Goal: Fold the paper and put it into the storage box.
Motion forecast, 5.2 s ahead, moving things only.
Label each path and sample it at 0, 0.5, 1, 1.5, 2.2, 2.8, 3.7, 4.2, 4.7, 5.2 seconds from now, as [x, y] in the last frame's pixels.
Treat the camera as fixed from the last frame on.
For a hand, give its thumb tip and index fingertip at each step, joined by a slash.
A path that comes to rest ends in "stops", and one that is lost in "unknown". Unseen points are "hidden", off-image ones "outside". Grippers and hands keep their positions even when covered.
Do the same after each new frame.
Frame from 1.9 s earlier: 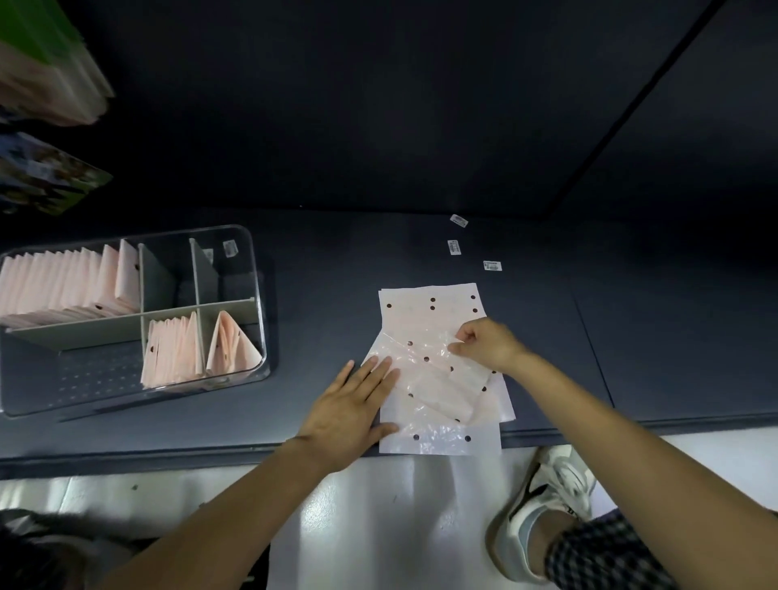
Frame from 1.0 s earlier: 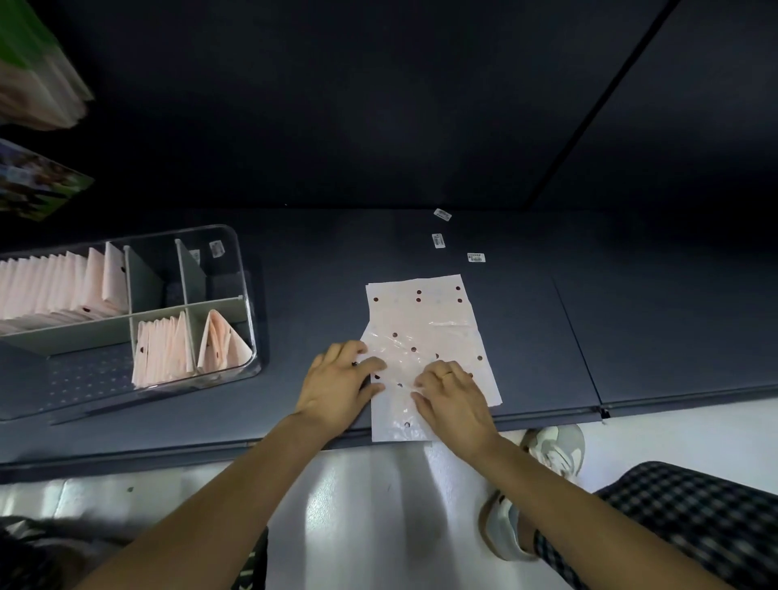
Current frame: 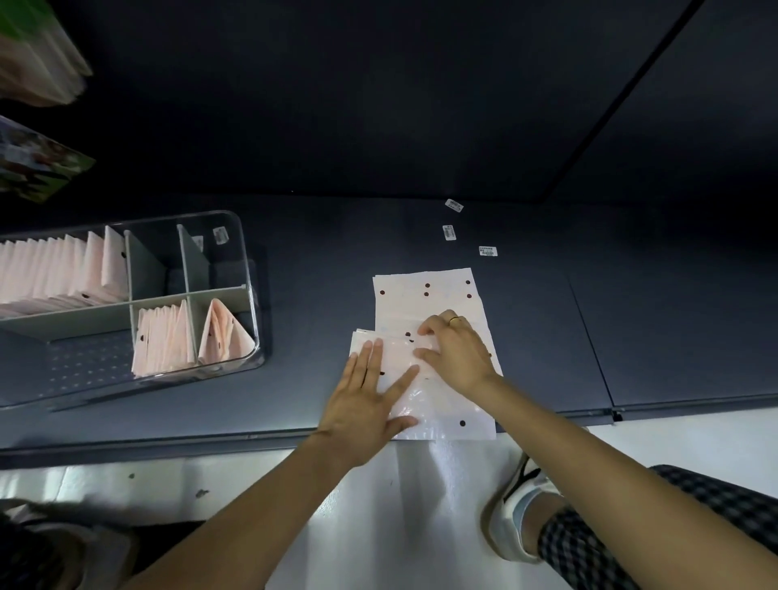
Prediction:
pink dotted sheet: [413, 355] [407, 345] [369, 340] [350, 372] [308, 350] [284, 303] [222, 332] [233, 325] hidden hidden
pink dotted sheet: [428, 307] [428, 307] [428, 307] [428, 307] [428, 307] [428, 307] [428, 307] [433, 350] [411, 337] [412, 334]
left hand: [416, 411]/[415, 358] [400, 383]/[390, 343] [356, 344]/[358, 347] [315, 347]/[320, 340] [277, 330]/[275, 326] [238, 320]/[240, 319] [208, 337]/[215, 334] [373, 436]/[381, 381] [371, 376]/[345, 324] [399, 412]/[385, 352]
right hand: [418, 345]/[422, 327] [410, 341]/[418, 338] [375, 340]/[378, 329] [358, 344]/[344, 340] [308, 334]/[305, 344] [287, 319]/[290, 331] [254, 370]/[257, 340] [443, 445]/[428, 405] [415, 332]/[419, 333] [414, 308]/[423, 307]

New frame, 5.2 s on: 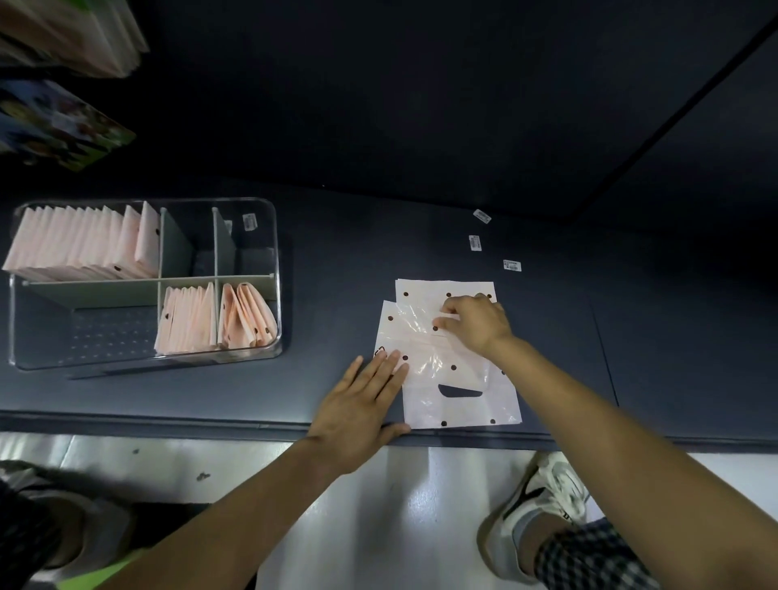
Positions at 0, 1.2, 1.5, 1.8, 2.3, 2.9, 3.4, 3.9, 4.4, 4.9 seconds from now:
pink dotted sheet: [428, 341] [437, 338] [430, 339] [430, 334] [429, 316] [398, 318] [366, 340] [329, 301] [343, 301] [292, 294]
left hand: [412, 417]/[404, 356] [389, 371]/[395, 361] [386, 329]/[379, 334] [419, 343]/[426, 325] [412, 334]/[428, 319] [377, 315]/[385, 313] [344, 298]/[358, 304] [307, 289]/[298, 280] [258, 301]/[256, 282] [257, 344]/[254, 318]
right hand: [434, 315]/[442, 314] [443, 381]/[447, 359] [463, 351]/[476, 358] [459, 335]/[474, 339] [481, 286]/[486, 286] [405, 315]/[397, 320] [385, 314]/[363, 314] [338, 313]/[328, 322] [347, 315]/[338, 319] [300, 302]/[294, 316]

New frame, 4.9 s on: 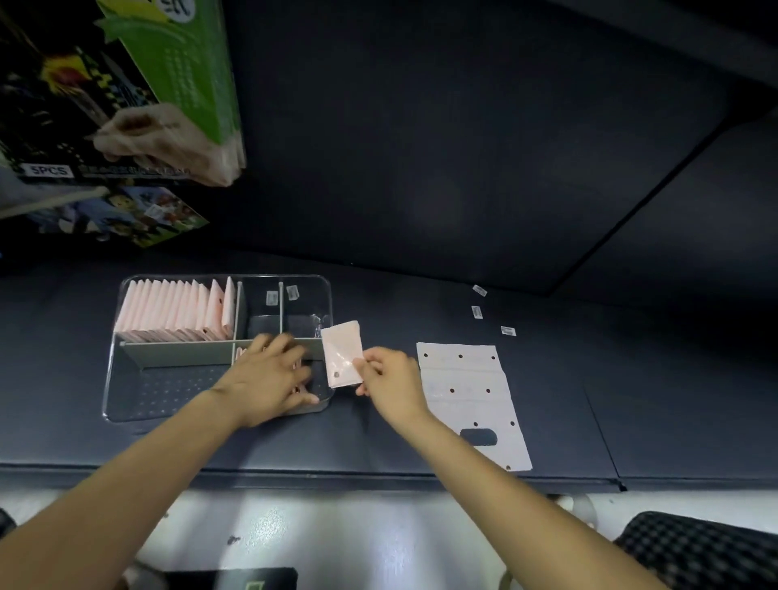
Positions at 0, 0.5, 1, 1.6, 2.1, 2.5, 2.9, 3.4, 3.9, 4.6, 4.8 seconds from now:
pink dotted sheet: [343, 354] [310, 368] [309, 380] [314, 370] hidden hidden hidden hidden hidden hidden hidden
pink dotted sheet: [470, 400] [470, 400] [470, 400] [475, 407] [476, 413] [454, 419] [423, 427] [419, 422] [417, 423] [417, 424] [415, 415]
left hand: [317, 397]/[306, 375] [304, 402]/[302, 384] [299, 394]/[311, 361] [400, 487]/[407, 440] [402, 489]/[407, 439] [405, 459]/[411, 436] [364, 443]/[372, 443] [391, 447]/[389, 419] [402, 504]/[408, 449] [397, 460]/[400, 450] [388, 450]/[385, 424]
right hand: [360, 359]/[355, 371] [332, 371]/[328, 381] [343, 399]/[335, 375] [460, 496]/[459, 467] [460, 464]/[457, 469] [438, 464]/[439, 466] [489, 398]/[456, 406] [457, 429]/[465, 435] [425, 459]/[429, 429] [453, 463]/[455, 456] [452, 439]/[450, 440]

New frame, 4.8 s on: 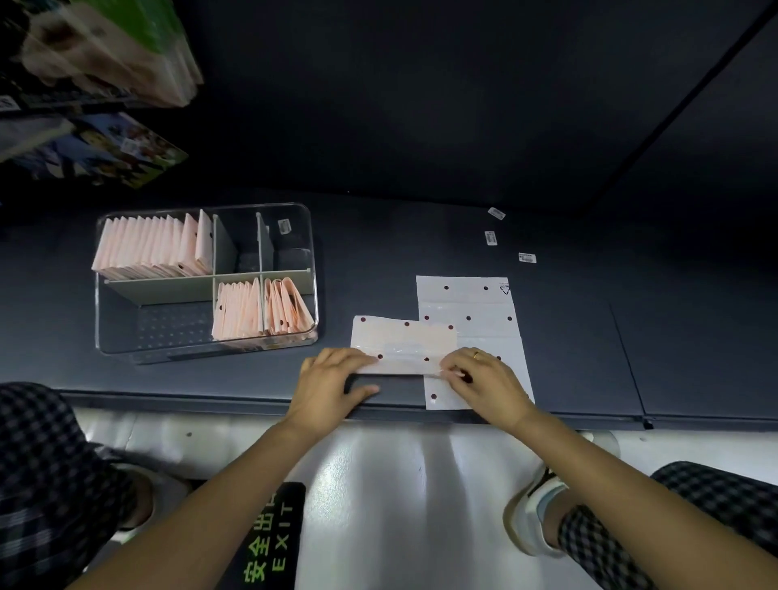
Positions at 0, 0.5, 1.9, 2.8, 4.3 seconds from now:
pink dotted sheet: [405, 348] [410, 340] [412, 331] [416, 355] [360, 318]
left hand: [376, 382]/[375, 357] [377, 355]/[370, 322] [400, 323]/[415, 330] [398, 318]/[418, 327] [314, 345]/[306, 315]
right hand: [447, 372]/[445, 373] [442, 342]/[451, 335] [421, 326]/[423, 333] [439, 324]/[424, 302] [367, 320]/[357, 325]

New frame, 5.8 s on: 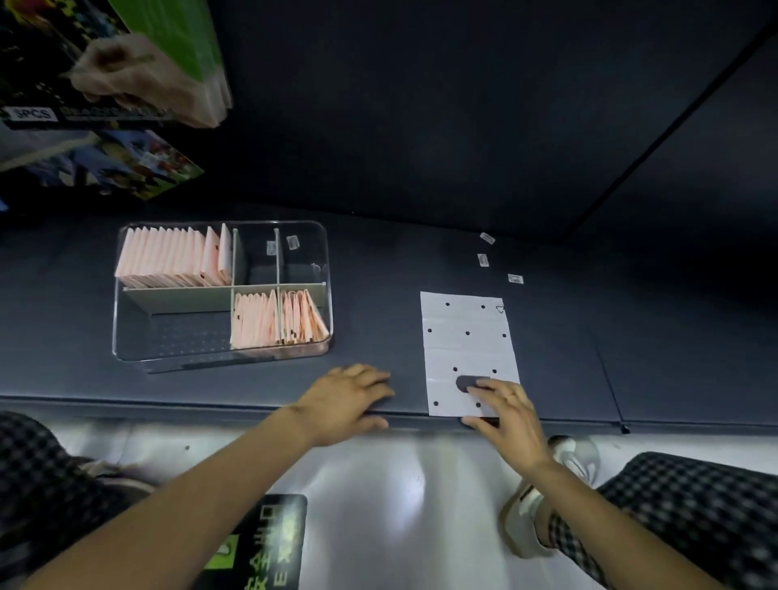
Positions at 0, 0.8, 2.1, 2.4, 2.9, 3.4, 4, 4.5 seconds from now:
pink dotted sheet: [468, 352] [447, 360] [418, 372] [418, 373] [417, 372] [416, 361] [414, 356] [416, 354]
left hand: [389, 416]/[395, 383] [402, 401]/[406, 365] [406, 460]/[412, 393] [408, 453]/[416, 393] [385, 430]/[381, 414] [388, 375]/[385, 377] [422, 397]/[417, 351] [422, 403]/[412, 356]
right hand: [464, 417]/[468, 389] [428, 391]/[433, 393] [433, 390]/[437, 368] [447, 448]/[448, 403] [450, 409]/[456, 409] [446, 378]/[454, 377] [450, 349]/[457, 359] [408, 371]/[404, 342]

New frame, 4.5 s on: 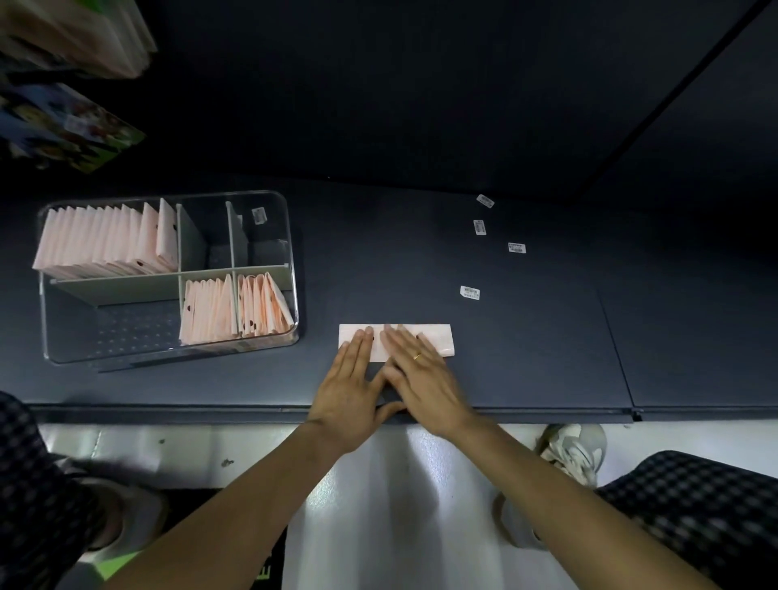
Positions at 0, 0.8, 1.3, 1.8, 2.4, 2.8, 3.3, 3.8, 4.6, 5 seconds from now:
pink dotted sheet: [396, 342] [402, 330] [362, 260] [325, 218] [296, 272] [285, 275] [277, 246] [329, 275] [279, 296] [271, 292]
left hand: [405, 396]/[395, 342] [392, 330]/[383, 326] [347, 251]/[365, 259] [286, 227]/[298, 213] [257, 190]/[289, 213] [279, 230]/[281, 231] [256, 242]/[257, 241] [301, 340]/[289, 317] [283, 340]/[278, 309] [277, 332]/[280, 289]
right hand: [387, 361]/[384, 327] [430, 321]/[423, 317] [380, 254]/[367, 259] [331, 227]/[319, 217] [327, 231]/[291, 238] [291, 224]/[281, 223] [285, 260]/[284, 267] [334, 283]/[340, 289] [294, 308]/[294, 315] [268, 298]/[284, 315]

